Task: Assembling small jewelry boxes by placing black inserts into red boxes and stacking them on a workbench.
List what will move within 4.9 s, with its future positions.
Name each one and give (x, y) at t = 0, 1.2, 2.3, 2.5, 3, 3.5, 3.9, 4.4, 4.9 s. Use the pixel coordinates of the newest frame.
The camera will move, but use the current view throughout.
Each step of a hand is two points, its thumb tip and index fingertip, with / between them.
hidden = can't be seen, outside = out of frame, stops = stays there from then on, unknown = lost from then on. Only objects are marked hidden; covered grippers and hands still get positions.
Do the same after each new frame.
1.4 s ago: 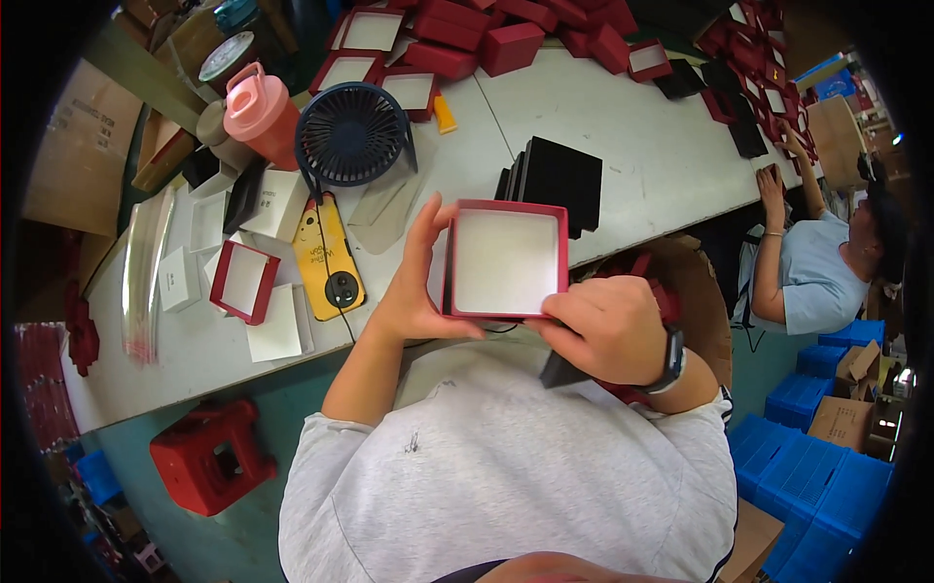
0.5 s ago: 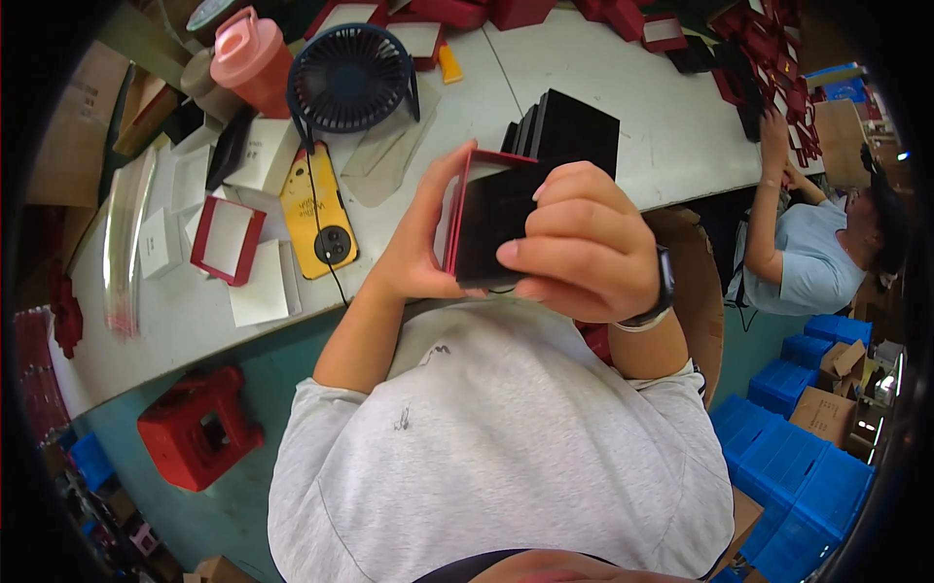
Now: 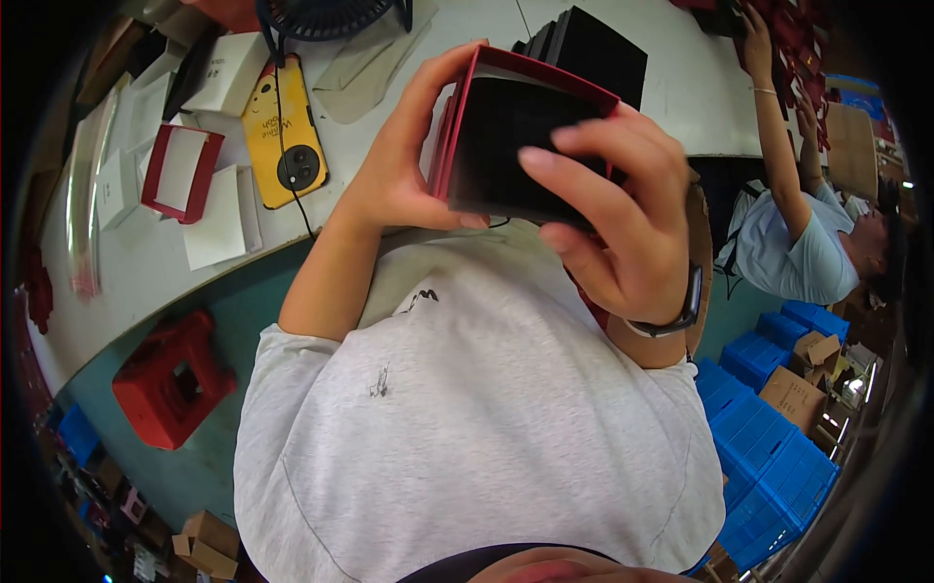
red box with white interior: (522, 138) (460, 131) (361, 160) (502, 158) (659, 70) (675, 83) (657, 67) (581, 22) (581, 22)
stack of red boxes: (445, 153) (544, 147) (576, 227) (748, 285) (791, 192) (814, 207) (805, 196) (838, 112) (838, 112)
black square insert: (518, 149) (460, 131) (348, 159) (497, 155) (661, 66) (678, 78) (659, 63) (581, 20) (581, 20)
left hand: (485, 231)/(474, 47) (434, 277)/(404, 46) (346, 237)/(392, 146) (543, 237)/(534, 93) (691, 136)/(668, 45) (691, 145)/(693, 61) (658, 205)/(664, 100) (512, 75)/outside (558, 146)/(524, 14)
right hand: (533, 255)/(532, 157) (584, 245)/(622, 204) (466, 271)/(580, 166) (561, 269)/(669, 188) (685, 157)/(699, 105) (618, 145)/(695, 163) (593, 164)/(659, 172) (591, 182)/(629, 177) (658, 130)/(672, 100)

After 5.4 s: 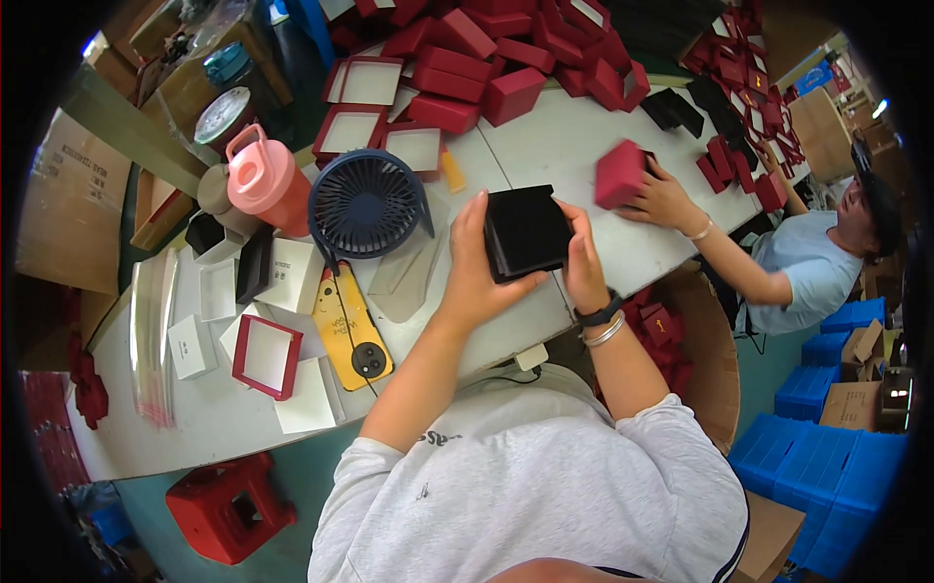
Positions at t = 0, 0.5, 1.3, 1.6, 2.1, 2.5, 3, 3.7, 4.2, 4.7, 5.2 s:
stack of black inserts: (525, 232) (513, 214) (504, 232) (503, 225) (513, 220) (502, 225) (502, 225) (502, 225) (502, 225) (516, 225) (504, 223)
red box with white interior: hidden hidden (597, 272) (597, 272) (597, 272) (607, 256) (598, 255) (587, 248) (645, 215) (679, 209) (679, 209)
black square insert: hidden hidden (532, 214) (559, 208) (595, 254) (599, 245) (589, 245) (581, 243) (644, 212) (680, 208) (680, 208)
red box with white interior: hidden hidden hidden hidden hidden hidden hidden hidden hidden (515, 61) (573, 205)
left hand: (541, 279)/(477, 192) (534, 261)/(505, 209) (518, 259)/(472, 195) (517, 250)/(467, 191) (520, 255)/(513, 220) (587, 334)/(599, 300) (566, 302)/(576, 265) (566, 299)/(573, 275) (578, 311)/(590, 294) (542, 254)/(535, 218) (519, 249)/(514, 204)
right hand: (586, 229)/(558, 193) (538, 152)/(529, 116) (547, 210)/(550, 172) (570, 209)/(588, 177) (612, 249)/(621, 238) (618, 238)/(625, 226) (592, 247)/(605, 234) (585, 264)/(580, 233) (644, 210)/(656, 194) (516, 66)/(528, 61) (576, 222)/(579, 201)

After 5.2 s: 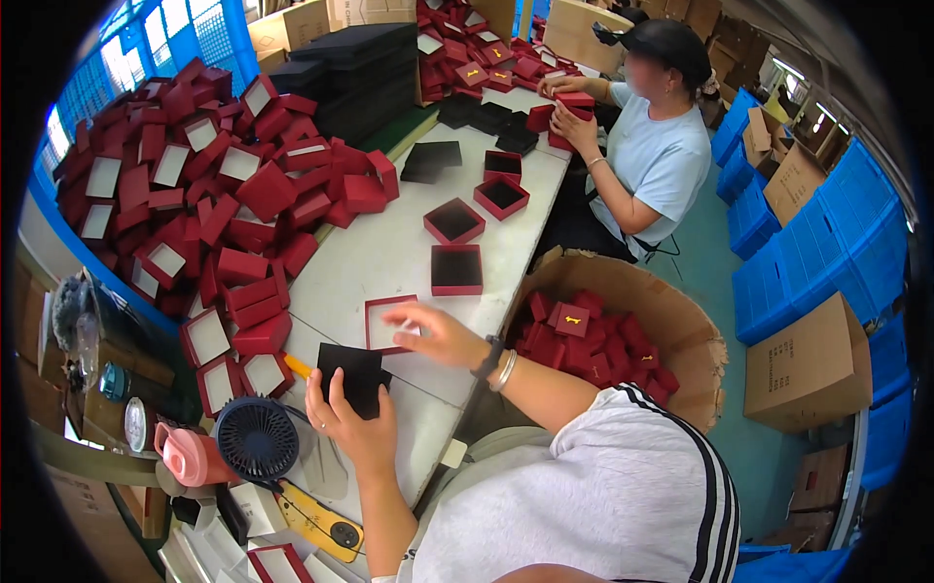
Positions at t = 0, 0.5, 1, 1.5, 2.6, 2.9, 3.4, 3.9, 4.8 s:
red box with white interior: (391, 324) (400, 332) (400, 332) (396, 342) (427, 270) (444, 258) stops
black square insert: hidden (412, 285) (408, 295) (396, 328) (434, 261) (442, 253) stops
red box with white interior: hidden hidden hidden hidden hidden hidden (246, 270) (356, 247) (409, 331)
right hand: (393, 341)/(388, 321) (426, 280)/(429, 267) (408, 271)/(407, 272) (397, 310)/(405, 308) (428, 292)/(427, 274) (293, 303)/(286, 262) (265, 309)/(247, 248) (367, 283)/(373, 228) (411, 273)/(406, 264)

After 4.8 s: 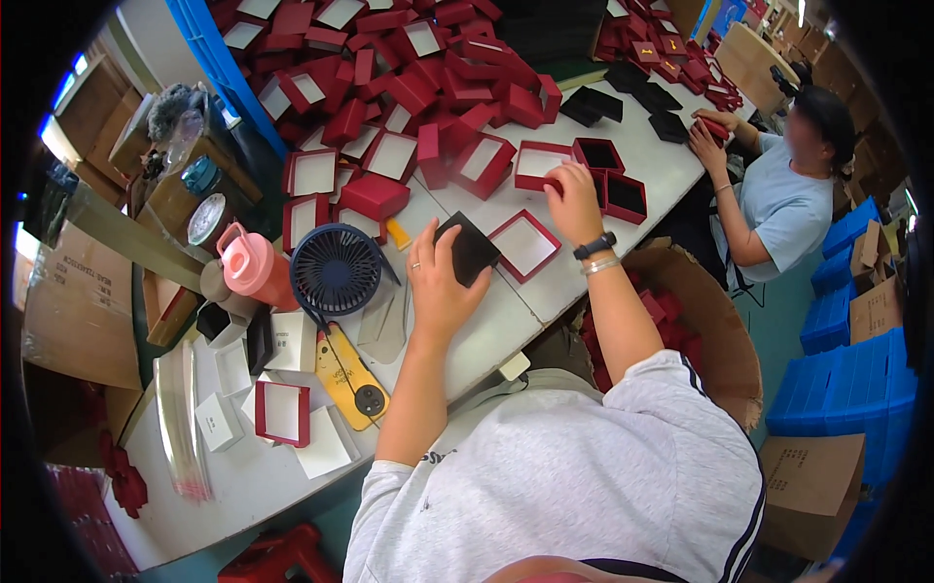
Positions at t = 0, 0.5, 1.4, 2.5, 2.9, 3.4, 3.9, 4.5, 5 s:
stack of black inserts: (467, 248) (460, 248) (434, 235) stops
red box with white interior: (541, 166) (527, 284) (509, 272) (489, 291) (486, 287) (486, 288) (505, 292) (516, 303) (517, 300)
black square insert: hidden hidden (509, 264) (488, 288) (484, 285) (486, 285) (502, 288) (514, 299) (516, 294)
left hand: (484, 270)/(456, 229) (474, 259)/(437, 226) (511, 297)/(502, 248) (445, 257)/(443, 233) (416, 273)/(432, 240) (450, 256)/(442, 245) (495, 320)/(467, 297) (491, 324)/(477, 284) (489, 312)/(457, 265)
right hand: (547, 189)/(547, 178) (549, 318)/(544, 312) (506, 273)/(505, 239) (484, 282)/(491, 257) (479, 289)/(479, 270) (487, 345)/(476, 305) (514, 326)/(502, 305) (511, 317)/(512, 271) (514, 301)/(506, 276)

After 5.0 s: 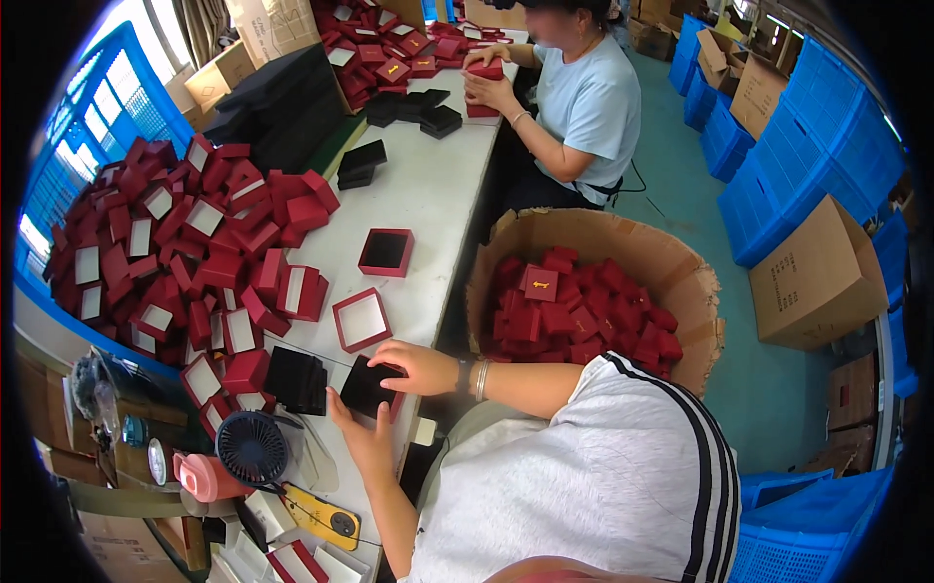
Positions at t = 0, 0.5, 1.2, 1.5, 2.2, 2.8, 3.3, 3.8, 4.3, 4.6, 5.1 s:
red box with white interior: (362, 319) (362, 319) (362, 319) (362, 319) (362, 319) (362, 319) (362, 319) (362, 358) (372, 360) (365, 356) (365, 356)
red box with white interior: (374, 389) (376, 389) (371, 389) (383, 269) (382, 257) (382, 257) hidden hidden hidden hidden hidden
black square insert: (369, 386) (374, 387) (370, 388) (382, 267) (381, 254) (381, 254) hidden hidden hidden hidden hidden
black square insert: hidden hidden hidden hidden (310, 369) (303, 389) (311, 433) (381, 317) (366, 355) stops
left hand: (377, 404)/(327, 386) (373, 412)/(355, 404) (375, 405)/(354, 397) (338, 395)/(305, 390) (344, 383)/(313, 376) (339, 391)/(279, 391) (312, 394)/(276, 393) (405, 380)/(349, 356) (402, 382)/(336, 355) (388, 380)/(371, 367) (389, 379)/(378, 380)
right hand: (390, 381)/(371, 367) (387, 405)/(365, 386) (417, 402)/(401, 402) (417, 288)/(393, 271) (329, 362)/(320, 339) (330, 381)/(302, 364) (354, 408)/(349, 427) (396, 309)/(390, 286) (385, 344)/(370, 326) (390, 350)/(384, 338) (389, 359)/(371, 335)

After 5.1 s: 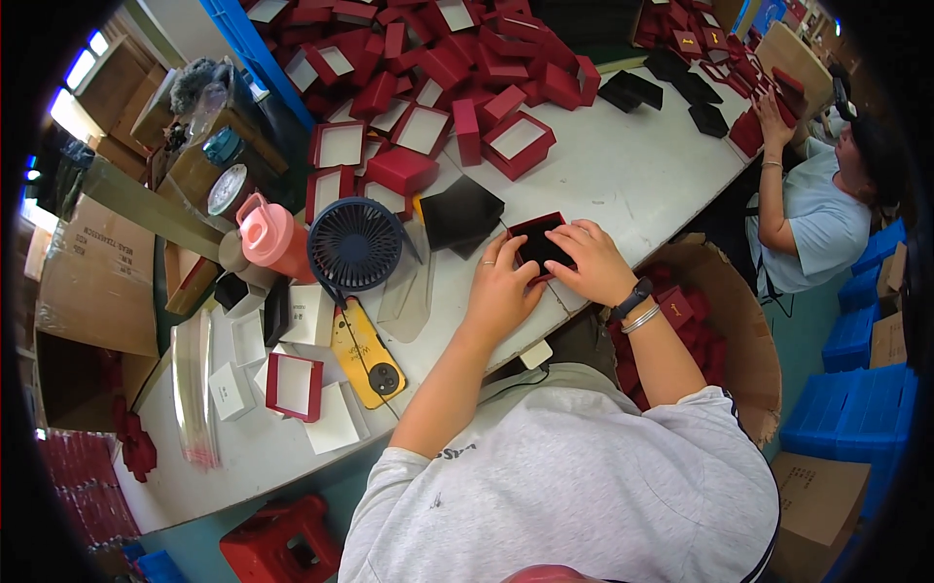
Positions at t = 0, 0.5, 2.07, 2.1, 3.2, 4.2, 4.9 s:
red box with white interior: (540, 246) (542, 242) (655, 153) (655, 153) hidden hidden hidden
black square insert: (541, 245) (542, 242) (656, 150) (656, 150) hidden hidden hidden
red box with white interior: (518, 143) (518, 143) (535, 161) (542, 172) (529, 242) (554, 251) (649, 159)
black square insert: hidden hidden hidden hidden (530, 232) (554, 249) (650, 157)
left hand: (541, 283)/(531, 276) (538, 283)/(539, 271) (472, 247)/(468, 227) (469, 248)/(464, 228) (539, 273)/(519, 239) (551, 288)/(524, 238) (492, 240)/(463, 208)
right hand: (552, 266)/(553, 233) (553, 263)/(546, 231) (550, 189)/(545, 177) (555, 202)/(547, 188) (543, 227)/(555, 215) (559, 245)/(555, 222) (602, 170)/(604, 147)

